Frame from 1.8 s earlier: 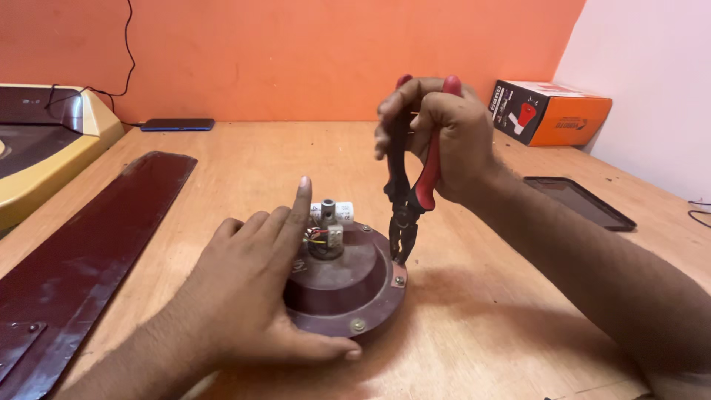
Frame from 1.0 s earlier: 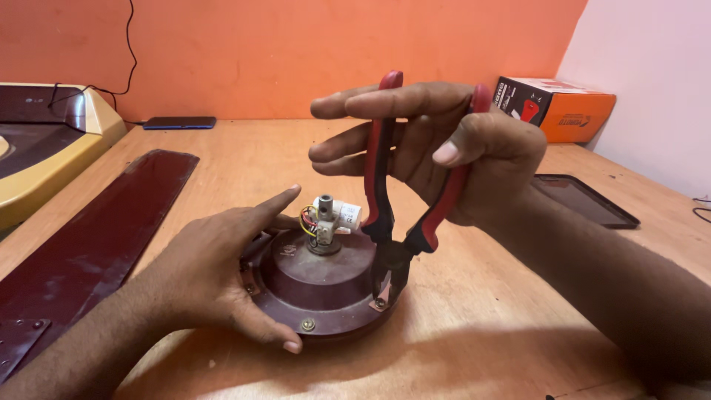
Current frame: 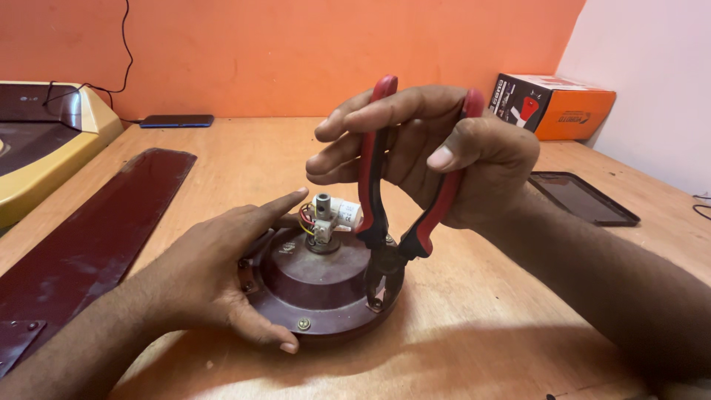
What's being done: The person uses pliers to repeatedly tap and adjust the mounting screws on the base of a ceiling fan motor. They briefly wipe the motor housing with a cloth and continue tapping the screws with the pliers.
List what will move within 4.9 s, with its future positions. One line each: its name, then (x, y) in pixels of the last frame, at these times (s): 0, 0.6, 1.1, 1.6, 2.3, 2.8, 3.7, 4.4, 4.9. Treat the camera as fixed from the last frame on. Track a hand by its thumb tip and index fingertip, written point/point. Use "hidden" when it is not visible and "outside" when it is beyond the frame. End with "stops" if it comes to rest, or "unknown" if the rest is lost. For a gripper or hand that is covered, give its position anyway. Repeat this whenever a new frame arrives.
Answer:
red and black pliers: (397, 230) (401, 218) (408, 180) (400, 223) (390, 237) (409, 204) (401, 219) (384, 235) (403, 206)
maroon ceiling fan motor: (320, 274) (322, 271) (334, 267) (318, 270) (318, 271) (325, 271) (311, 270) (312, 268) (317, 269)
left hand: (284, 352)/(302, 185) (305, 349)/(309, 184) (332, 345)/(312, 191) (265, 346)/(295, 191) (278, 348)/(300, 190) (307, 352)/(304, 184) (239, 295)/(297, 196) (236, 284)/(297, 195) (253, 330)/(303, 200)
right hand: (456, 165)/(362, 133) (442, 147)/(396, 152) (432, 116)/(400, 113) (458, 177)/(347, 121) (449, 177)/(356, 143) (436, 134)/(390, 134) (450, 163)/(355, 108) (440, 177)/(349, 129) (428, 134)/(376, 117)

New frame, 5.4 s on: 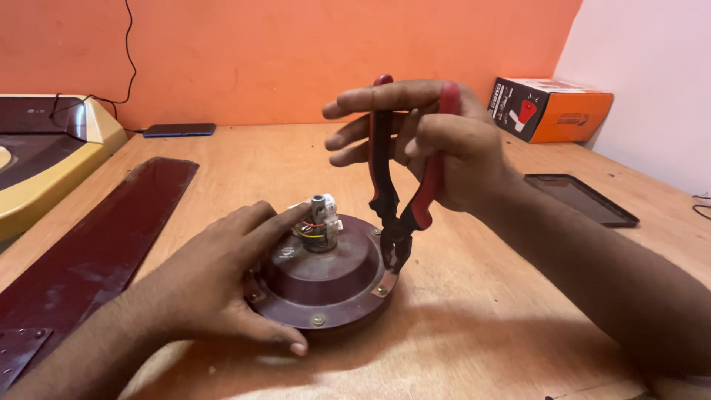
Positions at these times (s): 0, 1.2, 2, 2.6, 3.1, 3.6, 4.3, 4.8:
red and black pliers: (401, 209) (407, 202) (390, 230) (401, 209) (402, 208) (391, 234) (402, 211) (392, 227)
left hand: (298, 350)/(314, 198) (297, 351)/(312, 200) (281, 365)/(307, 204) (306, 365)/(312, 200) (305, 360)/(309, 199) (298, 360)/(311, 201) (320, 365)/(312, 199) (281, 358)/(303, 202)
right hand: (423, 148)/(346, 104) (452, 149)/(362, 104) (450, 166)/(341, 111) (432, 138)/(372, 130) (442, 140)/(352, 98) (445, 169)/(349, 132) (432, 145)/(370, 136) (448, 166)/(351, 134)

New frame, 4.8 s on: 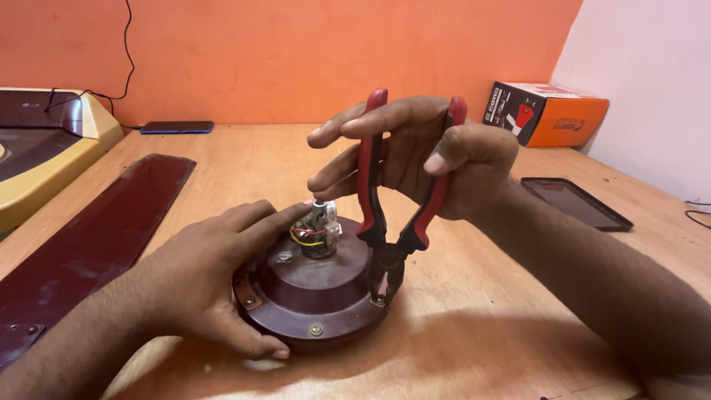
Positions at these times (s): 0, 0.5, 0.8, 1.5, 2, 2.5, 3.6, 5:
red and black pliers: (393, 229) (394, 230) (402, 214) (419, 171) (412, 220) (436, 220) (455, 214) (455, 214)
maroon ceiling fan motor: (314, 280) (314, 280) (321, 279) (321, 277) (317, 275) (314, 277) (312, 277) (308, 258)
left hand: (279, 358)/(303, 202) (273, 357)/(310, 199) (304, 356)/(308, 199) (285, 359)/(308, 206) (260, 348)/(275, 228) (236, 222)/(233, 231) (259, 354)/(266, 236) (260, 324)/(232, 224)
right hand: (449, 169)/(353, 135) (438, 167)/(396, 175) (437, 152)/(395, 154) (431, 160)/(377, 150) (414, 240)/(398, 231) (456, 245)/(449, 249) (395, 327)/(373, 278) (421, 385)/(391, 352)

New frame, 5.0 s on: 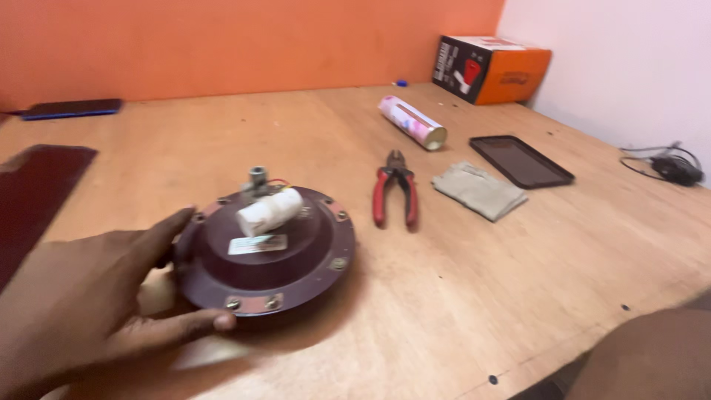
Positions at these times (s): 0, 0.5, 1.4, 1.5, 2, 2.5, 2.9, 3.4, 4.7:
red and black pliers: (396, 183) (396, 183) (391, 202) (392, 201) (401, 188) (388, 195) stops
maroon ceiling fan motor: (264, 247) (289, 252) (301, 243) (302, 242) (299, 243) (300, 240) (302, 246) (299, 244) (296, 244)
left hand: (214, 323)/(175, 219) (224, 304)/(219, 222) (249, 329)/(228, 232) (234, 331)/(200, 261) (240, 304)/(235, 282) (231, 319)/(217, 241) (231, 298)/(213, 222) (238, 305)/(223, 209) (246, 307)/(237, 218)
right hand: (381, 370)/(343, 342) (414, 175)/(399, 144) (390, 226)/(387, 197) (395, 223)/(394, 192) (409, 221)/(414, 214) (384, 215)/(361, 183) (393, 219)/(372, 214) (377, 222)/(360, 202) (461, 155)/(461, 142)

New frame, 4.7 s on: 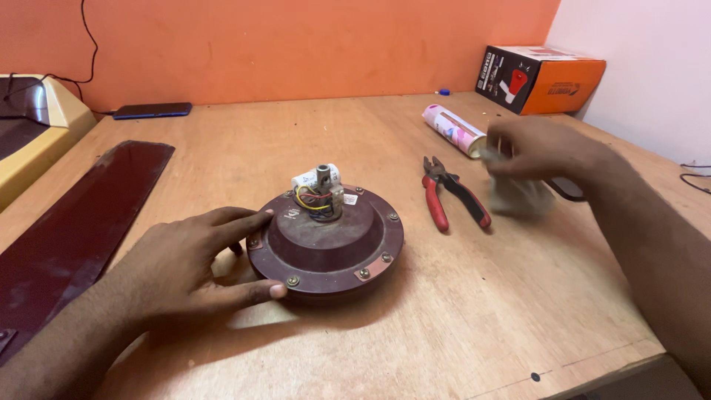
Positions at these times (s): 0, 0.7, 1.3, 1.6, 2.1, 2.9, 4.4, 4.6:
grey cloth: (515, 191) (374, 211) (372, 217) (364, 226) (388, 208) (381, 222) stops
left hand: (277, 295)/(270, 210) (283, 291)/(266, 217) (291, 292)/(266, 213) (290, 292)/(263, 213) (270, 314)/(247, 241) (240, 246)/(227, 209) (191, 182)/(221, 187) (176, 162)/(211, 206)
right hand: (490, 163)/(490, 149) (413, 235)/(392, 203) (394, 237)/(386, 211) (390, 247)/(380, 218) (394, 216)/(396, 191) (392, 236)/(385, 213) (386, 234)/(382, 213) (387, 232)/(382, 213)

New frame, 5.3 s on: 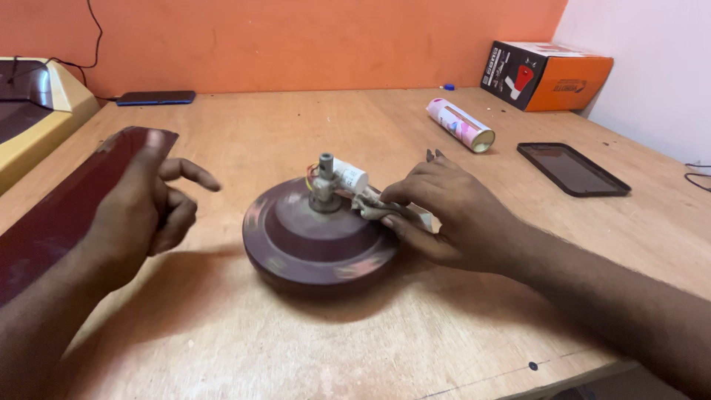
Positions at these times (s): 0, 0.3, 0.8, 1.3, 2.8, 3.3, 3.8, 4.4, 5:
red and black pliers: (435, 158) (435, 158) (435, 158) hidden (440, 164) (399, 171) (322, 169) (349, 189) (348, 177)
grey cloth: (383, 208) (376, 214) (368, 225) (423, 197) (520, 192) stops
left hand: (165, 134)/(214, 190) (230, 193)/(228, 177) (296, 291)/(272, 179) (246, 268)/(242, 168) (282, 297)/(272, 193) (280, 273)/(273, 182) (243, 101)/(258, 46) (285, 293)/(284, 186) (325, 288)/(292, 192)
right hand: (394, 222)/(385, 201) (390, 232)/(384, 210) (394, 249)/(381, 229) (418, 182)/(410, 166) (452, 173)/(447, 168) (430, 106)/(424, 122) (320, 79)/(338, 95) (370, 101)/(372, 120) (372, 81)/(377, 89)

